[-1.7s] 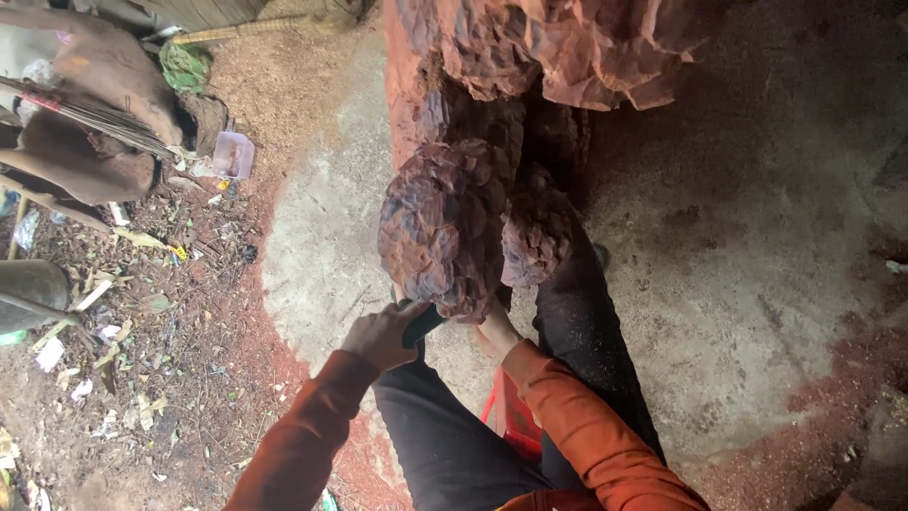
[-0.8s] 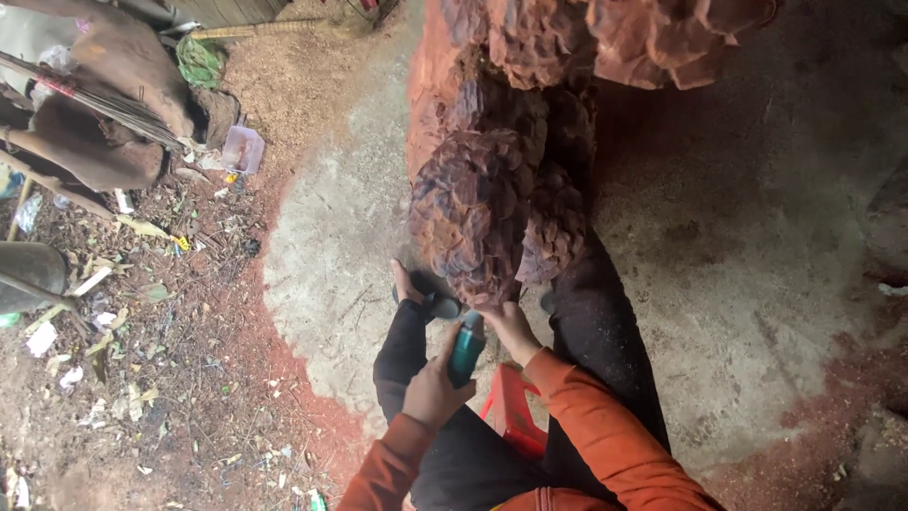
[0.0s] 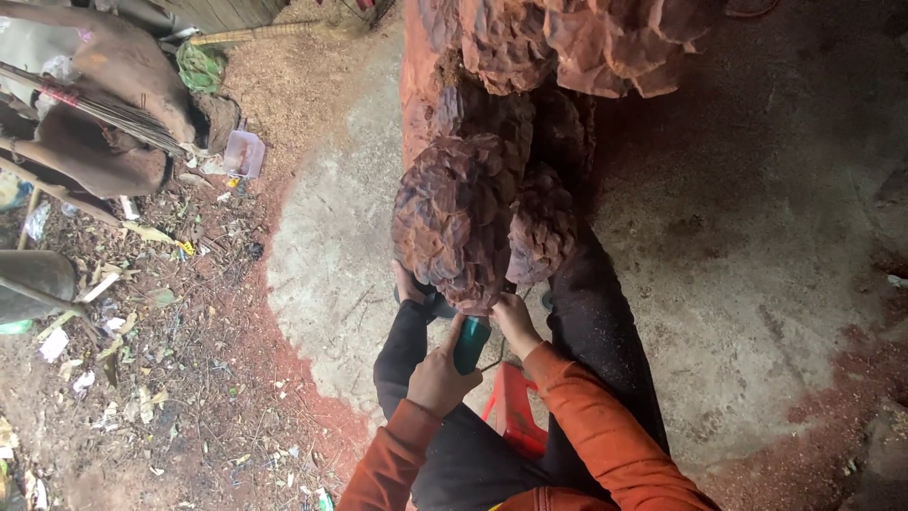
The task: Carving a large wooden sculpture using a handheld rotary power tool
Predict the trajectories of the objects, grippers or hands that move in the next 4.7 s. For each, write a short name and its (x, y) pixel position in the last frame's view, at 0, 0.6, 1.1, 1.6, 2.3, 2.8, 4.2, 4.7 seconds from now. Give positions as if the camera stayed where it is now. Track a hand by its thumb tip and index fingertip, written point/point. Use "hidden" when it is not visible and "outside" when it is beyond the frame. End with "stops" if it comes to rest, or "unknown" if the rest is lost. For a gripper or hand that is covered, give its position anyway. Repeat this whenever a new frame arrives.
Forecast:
teal rotary power tool: (470, 346) (461, 343) (460, 343) (469, 355) (468, 354) (480, 360) (498, 363) (497, 367)
left hand: (480, 373)/(462, 311) (466, 373)/(458, 309) (463, 373)/(456, 309) (470, 384)/(462, 320) (475, 378)/(460, 323) (494, 381)/(464, 331) (517, 384)/(477, 335) (514, 391)/(480, 339)
right hand: (482, 292)/(480, 306) (486, 296)/(482, 306) (478, 293)/(472, 299) (486, 306)/(497, 321) (483, 310)/(495, 325) (476, 311)/(490, 325) (486, 309)/(502, 329) (487, 311)/(507, 333)

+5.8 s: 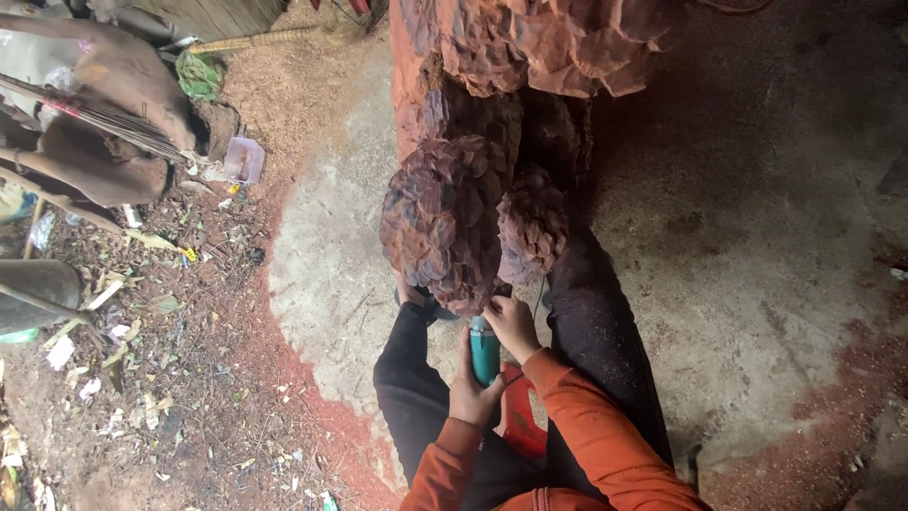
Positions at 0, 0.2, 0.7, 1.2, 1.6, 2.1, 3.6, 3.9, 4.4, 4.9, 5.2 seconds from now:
teal rotary power tool: (484, 353) (481, 350) (484, 353) (487, 357) (493, 366) (491, 358) (500, 366) (496, 369) (474, 359) stops
left hand: (504, 373)/(464, 326) (500, 371)/(465, 321) (502, 375)/(467, 324) (504, 377)/(468, 329) (512, 383)/(472, 339) (511, 373)/(470, 332) (519, 386)/(479, 339) (519, 385)/(476, 344) (482, 388)/(462, 328) stops

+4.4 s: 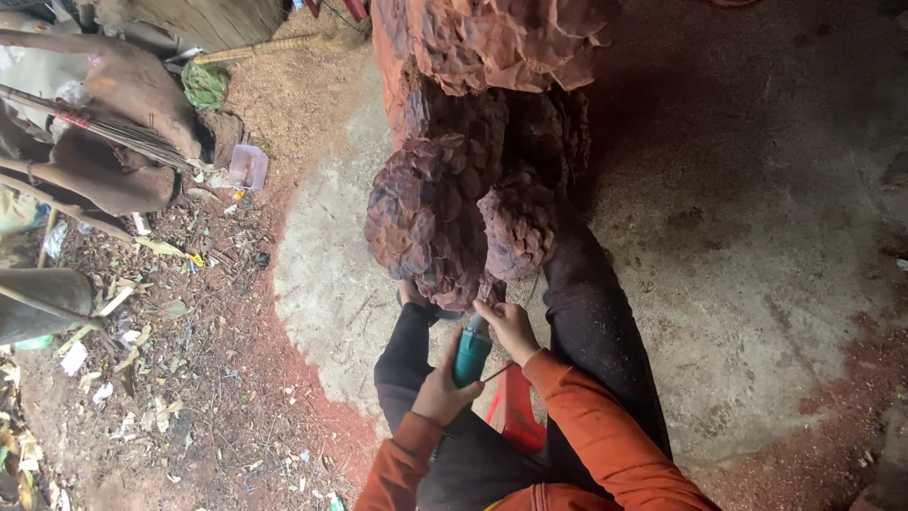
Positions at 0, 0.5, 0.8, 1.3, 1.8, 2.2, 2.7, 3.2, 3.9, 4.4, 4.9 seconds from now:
teal rotary power tool: (471, 356) (465, 353) (465, 355) (485, 361) (502, 359) (517, 359) stops
left hand: (479, 385)/(460, 325) (477, 382)/(456, 322) (474, 384)/(453, 327) (497, 384)/(468, 332) (521, 379)/(486, 331) (543, 369)/(497, 333) (539, 371)/(492, 339) stops
right hand: (475, 302)/(490, 326) (472, 302)/(488, 326) (469, 308)/(480, 326) (477, 307)/(497, 329) (493, 304)/(509, 325) (500, 301)/(508, 316) (491, 307)/(500, 312) (488, 307)/(504, 322) stops

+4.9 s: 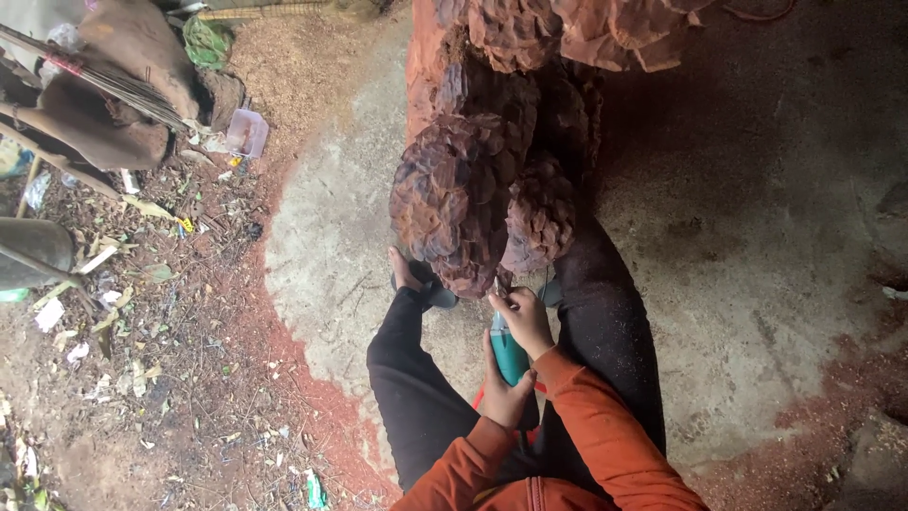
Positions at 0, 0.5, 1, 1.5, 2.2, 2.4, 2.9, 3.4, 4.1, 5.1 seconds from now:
teal rotary power tool: (509, 355) (514, 356) (505, 359) (501, 356) (509, 355) (512, 352) (477, 360) (474, 355) (466, 348) (467, 350)
left hand: (532, 366)/(487, 330) (537, 367)/(492, 328) (529, 369)/(484, 334) (526, 369)/(480, 331) (533, 367)/(490, 326) (535, 367)/(493, 322) (493, 375)/(462, 328) (486, 360)/(461, 321) stops
right hand: (491, 295)/(505, 316) (500, 294)/(508, 315) (485, 300)/(499, 316) (487, 296)/(490, 307) (496, 294)/(509, 314) (503, 290)/(513, 310) (478, 302)/(486, 321) (480, 297)/(484, 316) (484, 298)/(489, 315) (479, 298)/(471, 304)

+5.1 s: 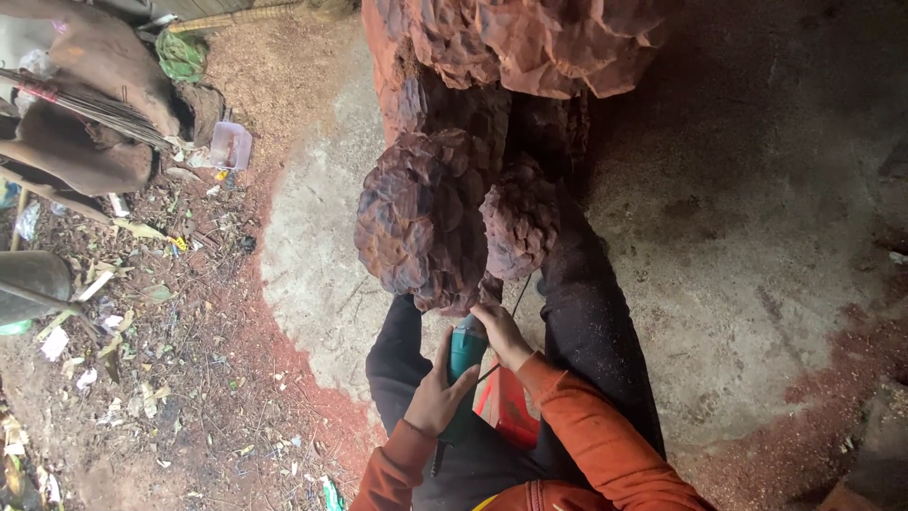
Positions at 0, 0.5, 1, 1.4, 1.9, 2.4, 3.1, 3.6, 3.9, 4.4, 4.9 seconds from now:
teal rotary power tool: (464, 361) (471, 364) (482, 368) (492, 371) (501, 372) (514, 371) (530, 354) (529, 356) (524, 357) (516, 365) (508, 365)
left hand: (477, 368)/(452, 326) (482, 371)/(455, 331) (495, 374)/(462, 336) (506, 377)/(470, 341) (515, 378)/(474, 344) (529, 379)/(489, 344) (545, 358)/(504, 331) (545, 360)/(502, 335) (541, 362)/(499, 336) (530, 366)/(495, 333) (521, 369)/(490, 334)
right hand: (473, 305)/(466, 311) (472, 304)/(464, 304) (474, 306)/(483, 327) (478, 310)/(487, 330) (483, 311)/(497, 332) (497, 311)/(506, 334) (509, 294)/(507, 322) (509, 295)/(508, 322) (507, 295)/(505, 321) (505, 298)/(498, 323) (501, 299)/(493, 323)

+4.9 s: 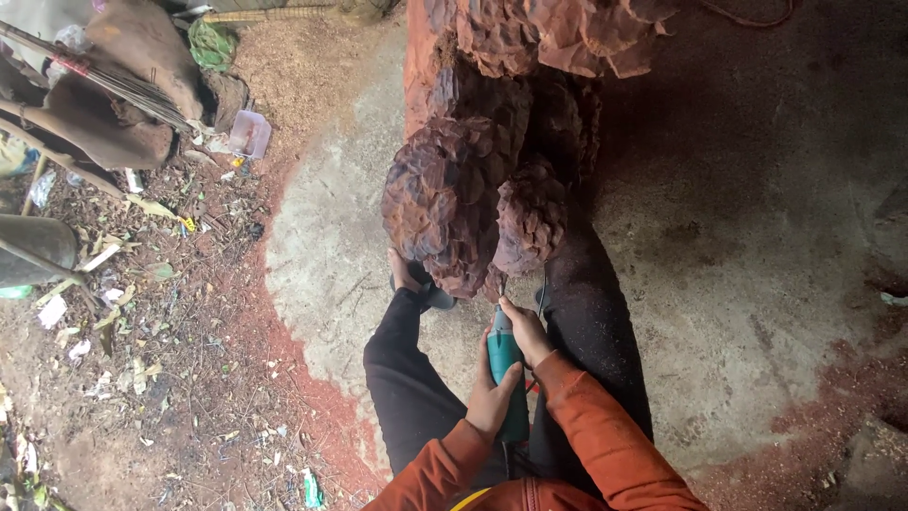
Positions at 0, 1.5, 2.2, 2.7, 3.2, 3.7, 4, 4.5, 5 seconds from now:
teal rotary power tool: (504, 359) (468, 358) (452, 341) (447, 344) (463, 344) (468, 347) stops
left hand: (517, 362)/(489, 327) (480, 365)/(464, 322) (460, 371)/(452, 312) (454, 373)/(444, 315) (472, 368)/(459, 315) (481, 371)/(458, 317) (489, 369)/(464, 316) stops
right hand: (502, 296)/(493, 319) (487, 299)/(471, 317) (480, 295)/(473, 305) (472, 299)/(469, 303) (482, 300)/(480, 316) (478, 298)/(480, 320) (478, 295)/(477, 316) (472, 293)/(474, 315) (471, 294)/(470, 311)

